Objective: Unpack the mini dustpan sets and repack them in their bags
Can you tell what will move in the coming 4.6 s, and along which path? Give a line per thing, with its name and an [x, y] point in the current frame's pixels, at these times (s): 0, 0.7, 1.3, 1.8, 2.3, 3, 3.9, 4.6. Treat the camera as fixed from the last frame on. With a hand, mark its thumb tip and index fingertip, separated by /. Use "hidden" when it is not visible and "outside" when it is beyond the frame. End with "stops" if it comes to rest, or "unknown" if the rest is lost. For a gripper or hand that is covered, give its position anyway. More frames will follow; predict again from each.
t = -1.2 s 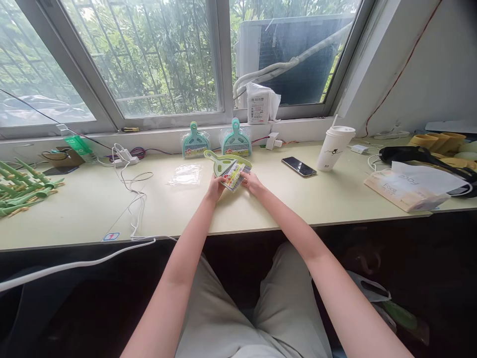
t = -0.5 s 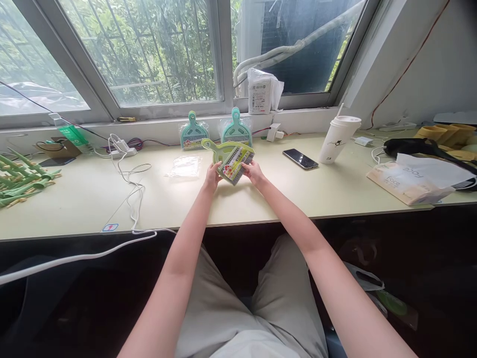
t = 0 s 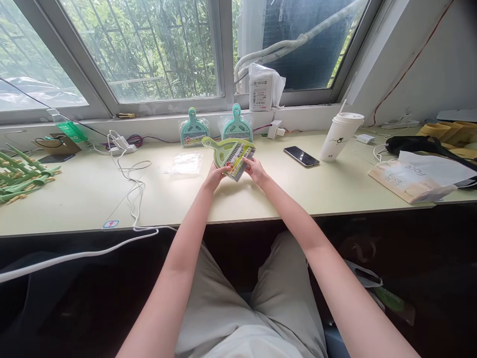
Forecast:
light green mini dustpan set with label card: [233, 157] [239, 156] [242, 163] [244, 167] [239, 167] [238, 156] [232, 163] [238, 153]
clear plastic bag: [184, 164] [182, 164] [199, 166] [198, 165] [201, 154] [202, 137] [209, 141] [222, 135]
left hand: [231, 168]/[225, 155] [199, 166]/[196, 157] [213, 171]/[212, 169] [205, 172]/[205, 168] [210, 163]/[214, 161] [202, 157]/[194, 148] [220, 161]/[220, 147] [229, 157]/[232, 156]
right hand: [242, 158]/[243, 157] [246, 160]/[248, 158] [250, 163]/[249, 158] [252, 165]/[251, 160] [246, 166]/[245, 163] [243, 159]/[245, 157] [235, 163]/[237, 159] [242, 156]/[245, 156]

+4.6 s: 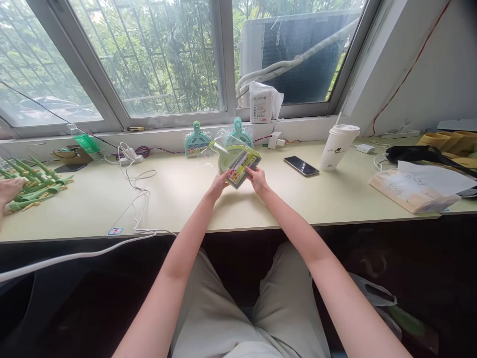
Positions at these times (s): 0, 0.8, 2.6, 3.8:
light green mini dustpan set with label card: [238, 163] [242, 156] [228, 162] [236, 169]
clear plastic bag: [223, 146] [236, 150] [222, 164] [233, 171]
left hand: [230, 167]/[233, 166] [238, 173]/[242, 167] [221, 174]/[222, 170] [227, 181]/[232, 175]

